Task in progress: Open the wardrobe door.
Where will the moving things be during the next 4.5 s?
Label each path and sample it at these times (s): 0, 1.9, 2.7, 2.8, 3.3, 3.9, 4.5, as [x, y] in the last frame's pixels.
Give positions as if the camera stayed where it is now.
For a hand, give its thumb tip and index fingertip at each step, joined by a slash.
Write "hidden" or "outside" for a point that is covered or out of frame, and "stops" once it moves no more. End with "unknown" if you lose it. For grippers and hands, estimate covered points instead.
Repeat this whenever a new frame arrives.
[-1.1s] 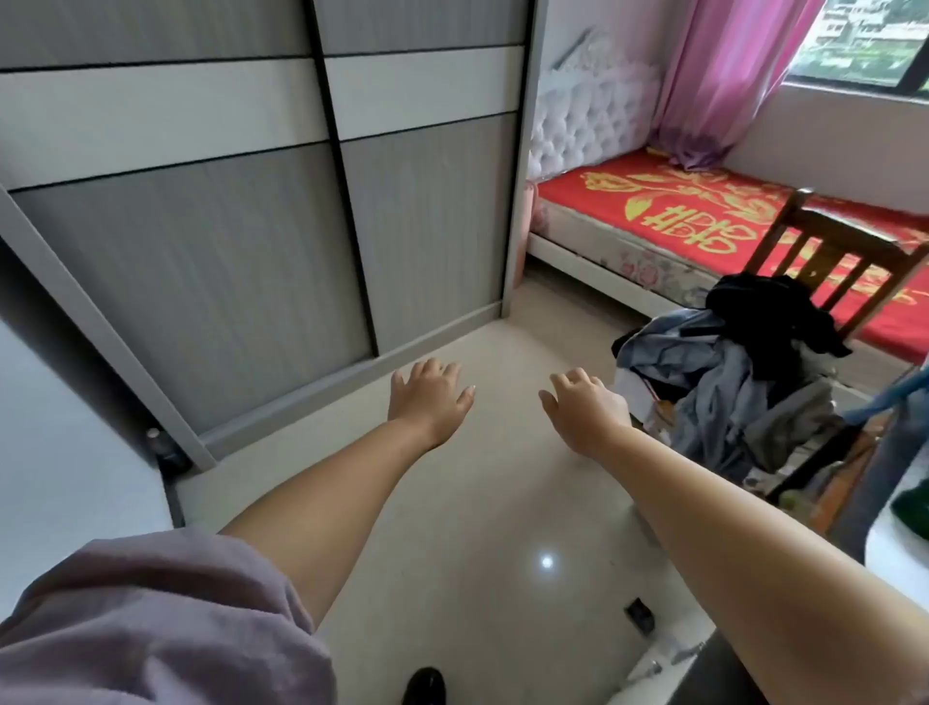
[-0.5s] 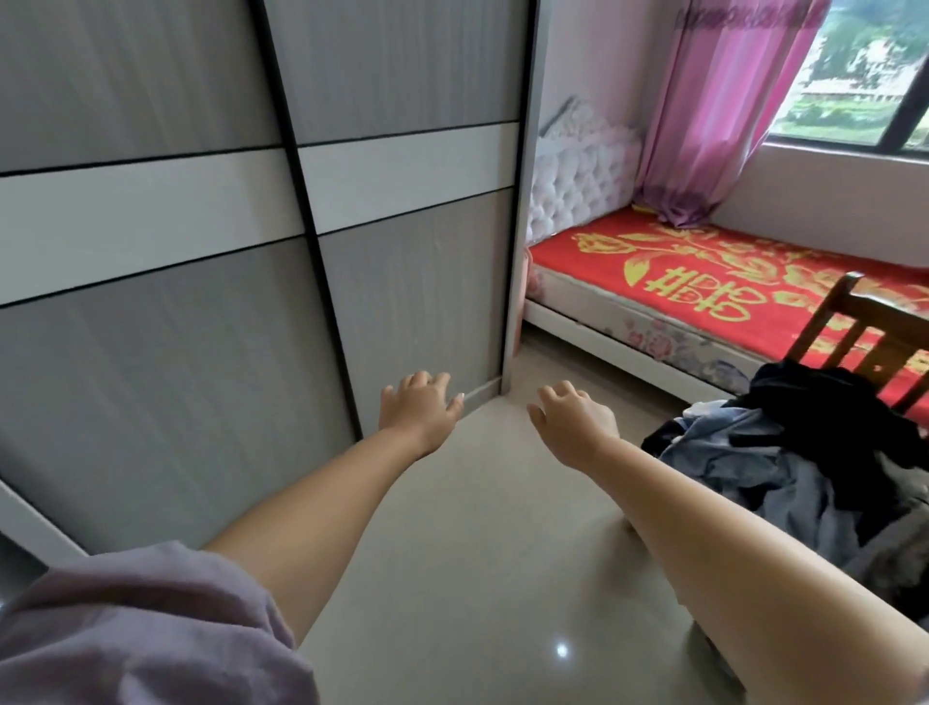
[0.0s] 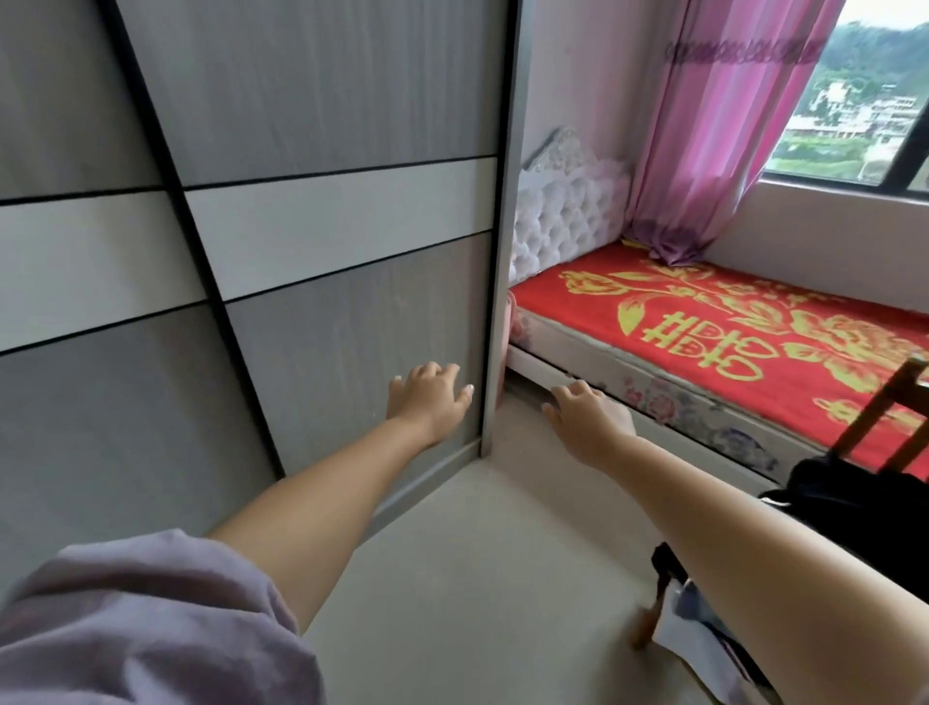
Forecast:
grey sliding wardrobe door with white stripe: [356, 225] [409, 166] [326, 185] [311, 193] [202, 239] [38, 266] outside
left hand: [467, 385]/[451, 376] [489, 202]/[500, 193] [424, 216]/[441, 201] [416, 216]/[431, 202] [357, 218]/[349, 208] [231, 174]/[191, 135] [201, 184]/[155, 142]
right hand: [549, 401]/[557, 396] [486, 223]/[498, 225] [435, 236]/[442, 231] [420, 234]/[430, 235] [358, 254]/[352, 252] [252, 277]/[259, 285] [252, 297]/[229, 288]

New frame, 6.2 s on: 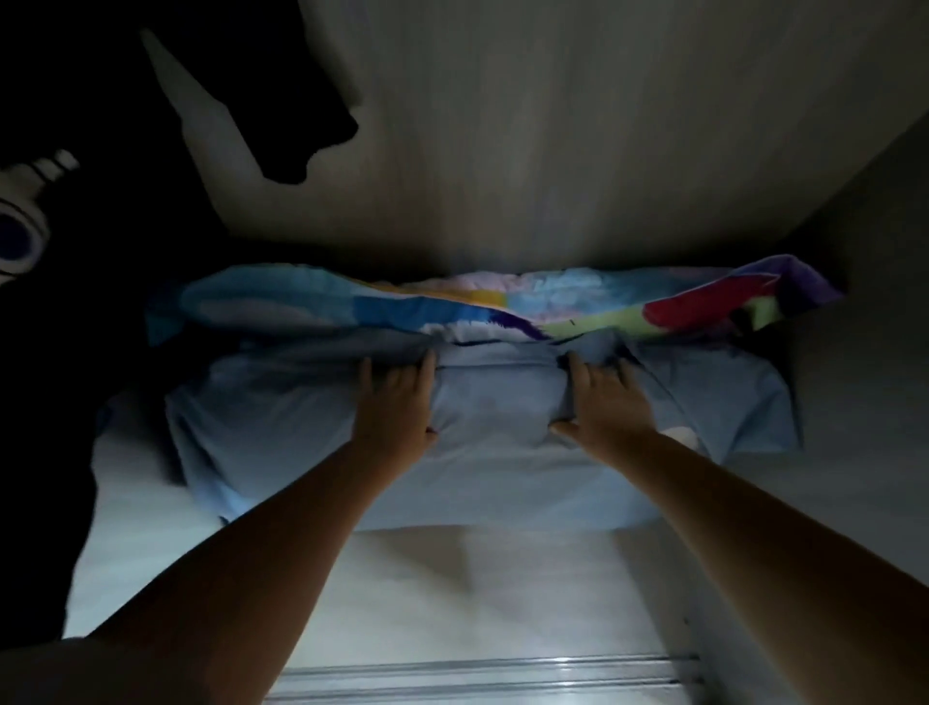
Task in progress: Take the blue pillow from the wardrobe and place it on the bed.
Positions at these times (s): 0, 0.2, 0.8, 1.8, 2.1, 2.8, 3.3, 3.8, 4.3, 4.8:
blue pillow: [486, 429] [490, 451] hidden hidden hidden hidden hidden hidden hidden hidden
left hand: [432, 433]/[422, 351] [433, 447]/[422, 396] [465, 506]/[494, 460] unknown
right hand: [550, 419]/[572, 349] [543, 441]/[556, 389] [667, 681]/[671, 602] unknown

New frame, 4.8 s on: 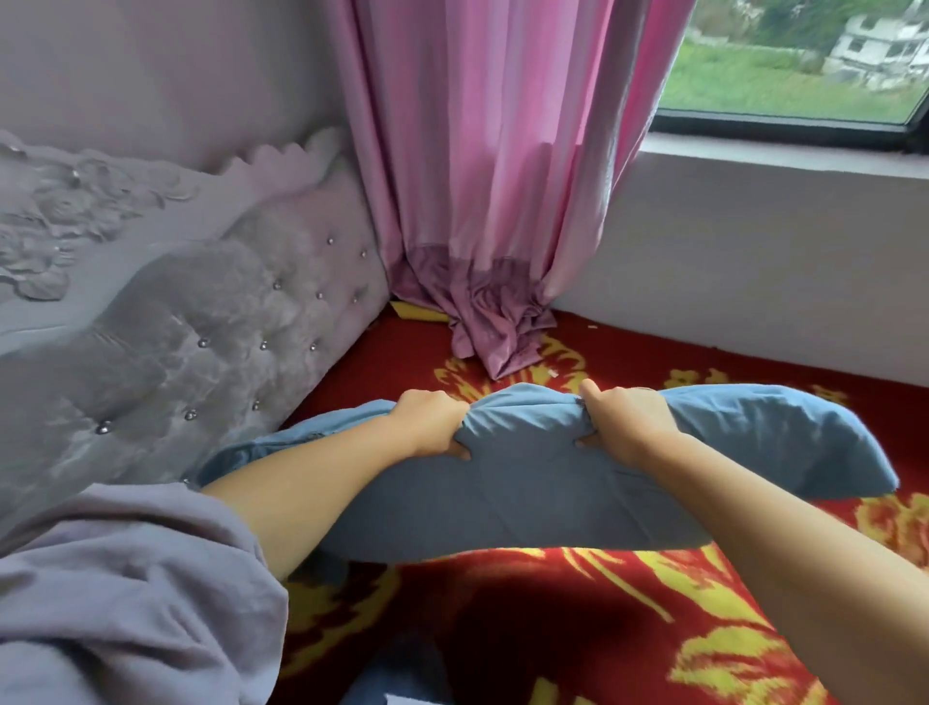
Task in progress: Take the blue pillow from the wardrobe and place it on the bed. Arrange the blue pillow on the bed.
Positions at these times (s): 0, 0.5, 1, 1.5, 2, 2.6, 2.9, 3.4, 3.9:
blue pillow: [530, 477] [450, 379] [447, 307] [397, 350] [395, 350] [412, 346] stops
left hand: [473, 454]/[456, 418] [411, 359]/[402, 353] [410, 289]/[385, 296] [354, 365]/[331, 352] [351, 413]/[326, 448] [363, 376]/[338, 387] [357, 280]/[344, 277] [169, 290]/[158, 279] [264, 245]/[257, 235]
right hand: [578, 433]/[595, 397] [478, 310]/[481, 303] [445, 242]/[451, 230] [399, 308]/[384, 297] [408, 333]/[397, 319] [428, 327]/[414, 315] [409, 259]/[395, 252] [290, 251]/[281, 239] [342, 228]/[337, 212]

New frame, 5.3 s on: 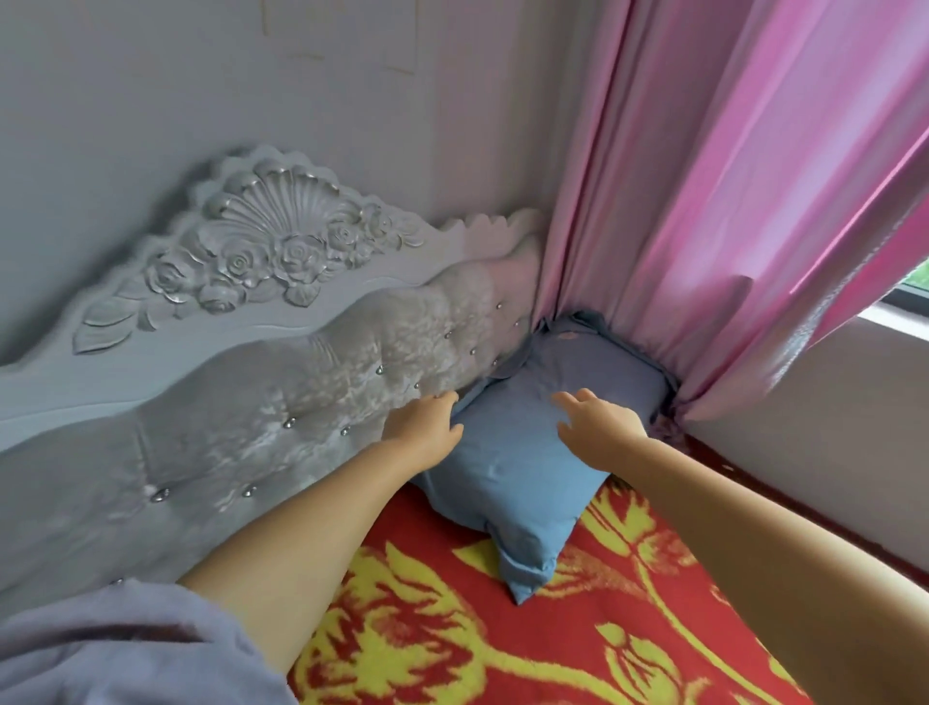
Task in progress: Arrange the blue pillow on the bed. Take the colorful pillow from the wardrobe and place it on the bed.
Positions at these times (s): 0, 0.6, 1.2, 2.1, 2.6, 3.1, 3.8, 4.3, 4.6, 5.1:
left hand: [457, 421]/[450, 401] [735, 483]/[722, 444] outside/[787, 661] outside unknown
right hand: [562, 417]/[559, 400] [867, 532]/[858, 498] outside/[921, 666] outside unknown

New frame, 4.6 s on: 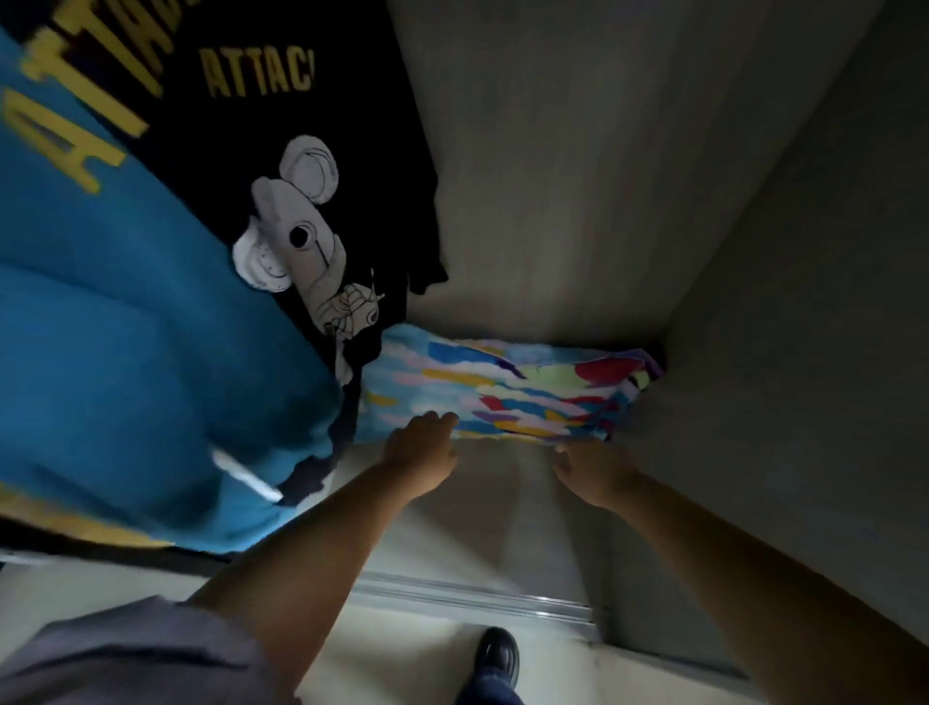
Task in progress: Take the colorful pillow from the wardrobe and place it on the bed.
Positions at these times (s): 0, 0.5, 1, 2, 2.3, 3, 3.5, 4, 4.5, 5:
colorful patterned pillow: [501, 390] [501, 390] [494, 376] [527, 476] [577, 680] outside hidden outside outside outside
left hand: [457, 445]/[453, 419] [464, 376]/[468, 338] [462, 369]/[461, 359] [497, 380]/[496, 372] [577, 518]/[584, 503] outside unknown
right hand: [554, 457]/[559, 444] [527, 381]/[526, 347] [524, 368]/[524, 355] [605, 451]/[602, 450] outside unknown

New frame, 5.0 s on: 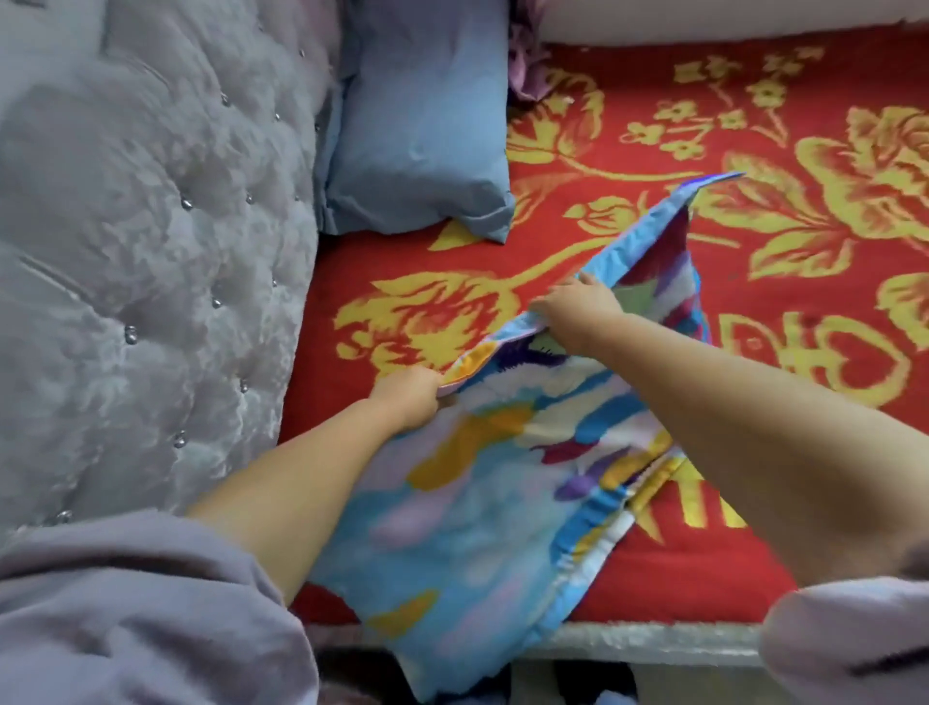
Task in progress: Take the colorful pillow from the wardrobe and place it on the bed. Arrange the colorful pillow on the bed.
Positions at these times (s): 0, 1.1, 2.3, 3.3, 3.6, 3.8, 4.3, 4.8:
colorful patterned pillow: [501, 472] [467, 398] [402, 373] [426, 384] stops
left hand: [439, 397]/[431, 400] [378, 353]/[363, 367] [365, 424]/[345, 386] [427, 386]/[419, 385] [475, 466]/[451, 449] [547, 606]/[505, 562] outside unknown
right hand: [554, 315]/[537, 308] [581, 385]/[591, 392] [450, 419]/[457, 370] [538, 329]/[532, 308] [641, 349]/[619, 311] [725, 416]/[693, 365] outside unknown

